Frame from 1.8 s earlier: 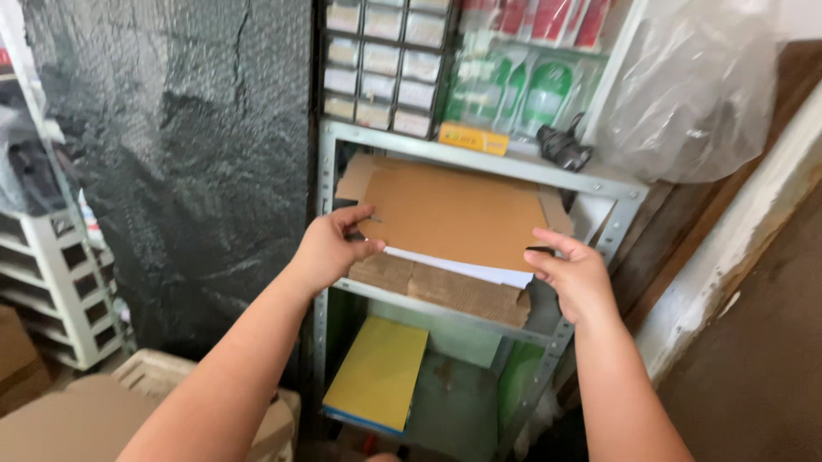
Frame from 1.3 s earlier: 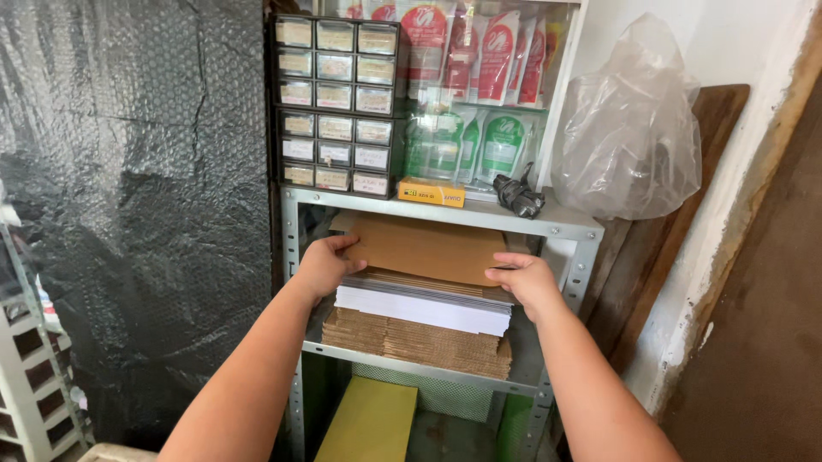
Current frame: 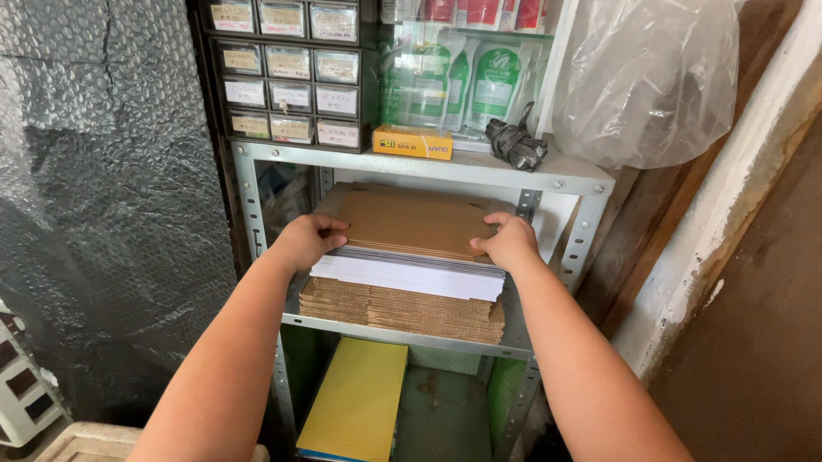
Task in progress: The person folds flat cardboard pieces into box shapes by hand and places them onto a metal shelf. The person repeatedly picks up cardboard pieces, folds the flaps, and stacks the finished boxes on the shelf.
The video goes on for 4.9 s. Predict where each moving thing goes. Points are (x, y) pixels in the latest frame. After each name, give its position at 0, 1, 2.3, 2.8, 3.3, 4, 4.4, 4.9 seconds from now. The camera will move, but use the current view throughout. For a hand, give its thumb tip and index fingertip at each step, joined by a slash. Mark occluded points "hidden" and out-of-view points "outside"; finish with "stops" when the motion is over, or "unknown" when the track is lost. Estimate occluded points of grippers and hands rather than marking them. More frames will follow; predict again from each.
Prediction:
left hand: (344, 242)/(347, 230) (350, 248)/(350, 220) (377, 293)/(381, 241) (361, 292)/(382, 242) (300, 371)/(294, 331) outside outside outside
right hand: (474, 243)/(487, 222) (465, 233)/(468, 231) (442, 256)/(443, 249) (443, 256)/(444, 248) (401, 272)/(403, 240) (146, 424)/(136, 423) outside outside

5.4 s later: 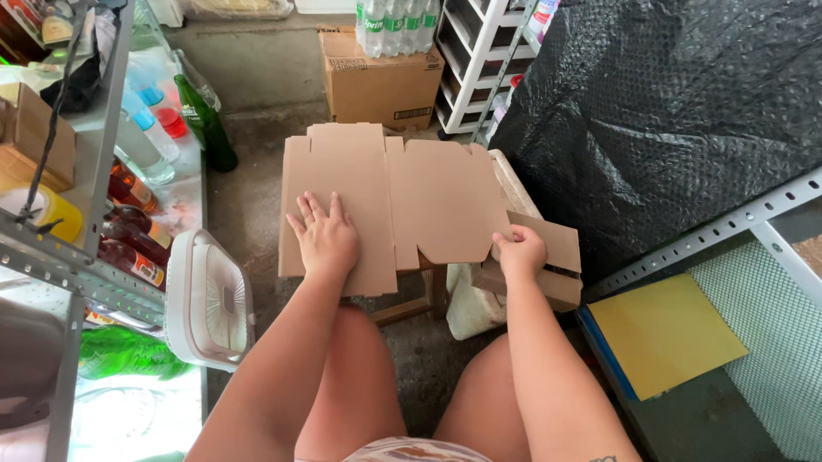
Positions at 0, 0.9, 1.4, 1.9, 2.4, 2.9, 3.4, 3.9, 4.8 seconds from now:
brown die-cut cardboard box blank: (389, 203) (391, 205) (382, 199) (337, 196) (320, 211) (322, 216) (318, 221) (349, 188) (411, 177)
left hand: (347, 217)/(334, 196) (348, 219)/(332, 197) (353, 219)/(333, 198) (191, 200)/(234, 178) (259, 217)/(233, 211) (285, 240)/(253, 217) (263, 226)/(247, 215) (265, 198)/(268, 201) (356, 217)/(331, 213)
right hand: (491, 238)/(511, 230) (540, 214)/(512, 213) (489, 170)/(452, 158) (389, 200)/(386, 194) (389, 215)/(400, 208) (385, 219)/(398, 204) (370, 221)/(376, 215) (394, 199)/(404, 194) (420, 209)/(430, 210)

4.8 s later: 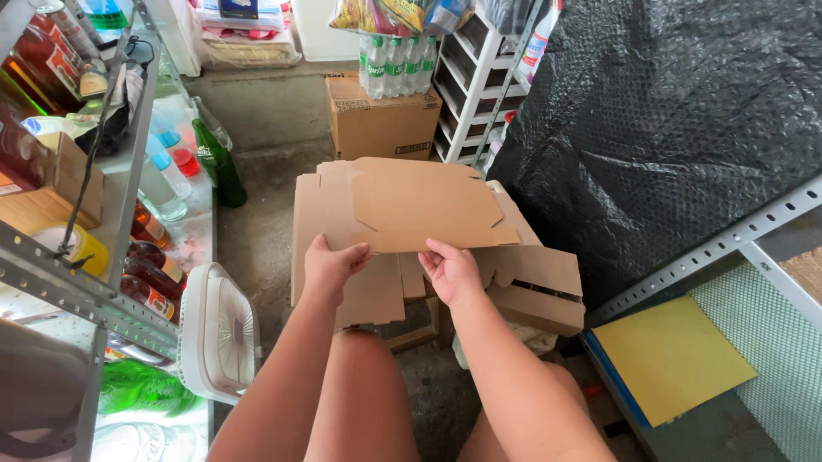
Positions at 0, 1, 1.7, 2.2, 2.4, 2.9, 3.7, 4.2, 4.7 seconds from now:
brown die-cut cardboard box blank: (421, 207) (401, 219) (401, 218) (401, 218) (401, 217) (402, 218) (422, 205) (587, 223) outside
left hand: (369, 245)/(344, 242) (338, 253)/(318, 249) (337, 252)/(319, 252) (336, 251)/(319, 251) (335, 251)/(318, 251) (336, 251)/(319, 249) (345, 244)/(332, 232) (456, 240)/(446, 217) (734, 278)/(733, 228)
right hand: (428, 237)/(437, 237) (472, 248)/(484, 246) (471, 247)/(484, 248) (472, 248)/(483, 249) (470, 247)/(484, 248) (470, 246)/(484, 249) (506, 242)/(518, 231) (694, 335)/(742, 298) outside

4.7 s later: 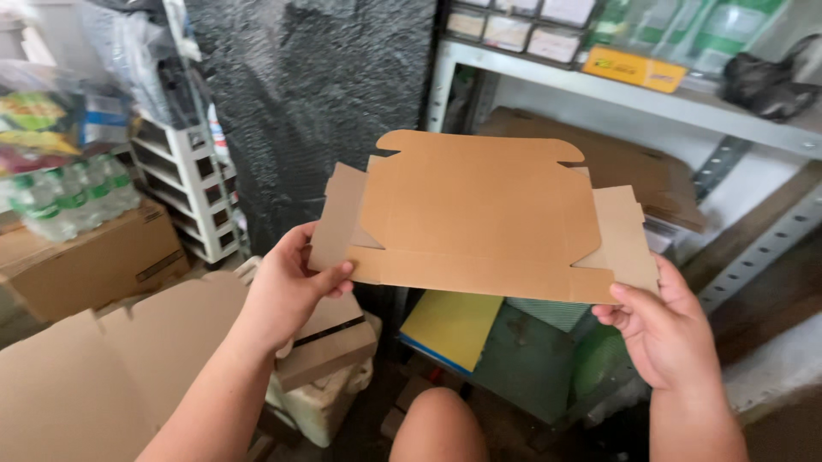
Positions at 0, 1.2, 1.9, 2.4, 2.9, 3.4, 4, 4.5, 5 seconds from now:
brown die-cut cardboard box blank: (480, 218) (580, 148) (568, 151) (569, 157) (568, 157) (570, 156) (577, 153) (582, 161) (582, 161)
left hand: (349, 265)/(340, 230) (485, 128)/(465, 109) (486, 137)/(468, 122) (485, 147)/(464, 133) (484, 149)/(462, 139) (479, 150)/(470, 147) (483, 158)/(464, 143) (461, 237)/(459, 230) (227, 332)/(226, 329)
right hand: (619, 288)/(624, 254) (692, 194)/(687, 184) (673, 199)/(668, 189) (670, 202)/(674, 197) (666, 202)/(676, 199) (664, 203)/(667, 207) (647, 201)/(667, 184) (523, 214)/(533, 195) (354, 270)/(354, 264)

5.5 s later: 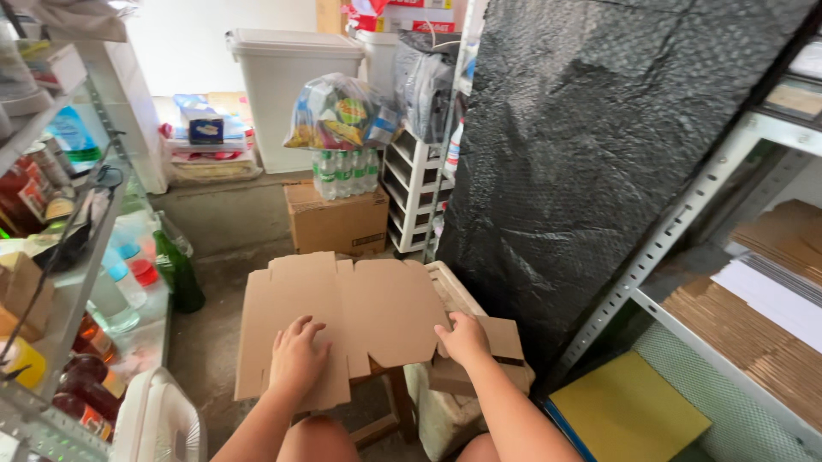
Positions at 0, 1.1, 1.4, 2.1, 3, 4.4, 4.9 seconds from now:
brown die-cut cardboard box blank: (342, 318) (344, 317) (344, 316) (339, 316) (307, 314) (310, 312) (333, 305)
left hand: (327, 344)/(323, 326) (337, 344)/(327, 327) (337, 345)/(327, 326) (335, 345)/(325, 326) (222, 324)/(269, 306) (227, 319)/(251, 317) (296, 321)/(291, 308)
right hand: (438, 324)/(451, 314) (445, 335)/(459, 327) (453, 324)/(458, 324) (482, 300)/(449, 305) (339, 328)/(355, 317) (367, 324)/(370, 313) (423, 290)/(388, 296)

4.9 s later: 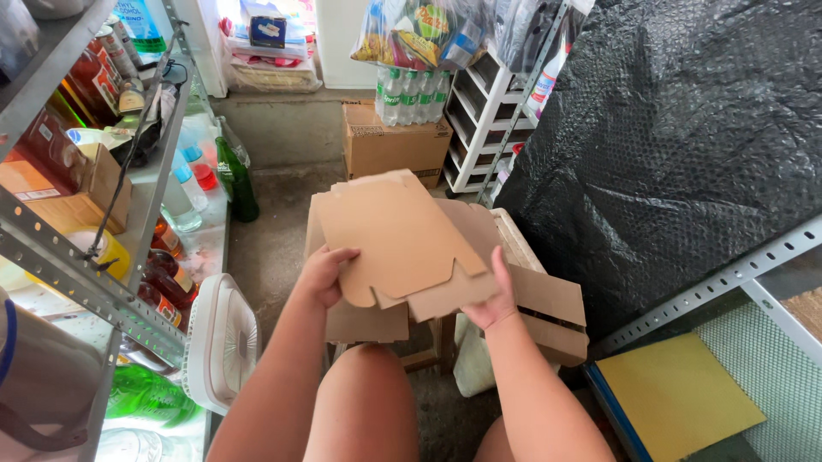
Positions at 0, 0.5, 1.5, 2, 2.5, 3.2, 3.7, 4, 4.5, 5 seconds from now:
brown die-cut cardboard box blank: (401, 241) (392, 215) (401, 248) (403, 249) (401, 250) (401, 250) (401, 250) (412, 243) (534, 249) outside
left hand: (360, 251)/(354, 237) (395, 244)/(371, 239) (346, 261)/(319, 253) (353, 275)/(352, 257) (354, 277)/(350, 258) (351, 278)/(350, 257) (351, 278)/(349, 257) (356, 274)/(352, 251) (436, 273)/(434, 241) (686, 359)/(718, 290)
right hand: (501, 241)/(459, 240) (435, 252)/(447, 247) (455, 279)/(487, 264) (457, 284)/(459, 264) (455, 285)/(457, 265) (457, 283)/(461, 265) (457, 282)/(463, 262) (467, 278)/(477, 256) (598, 319)/(622, 290) outside

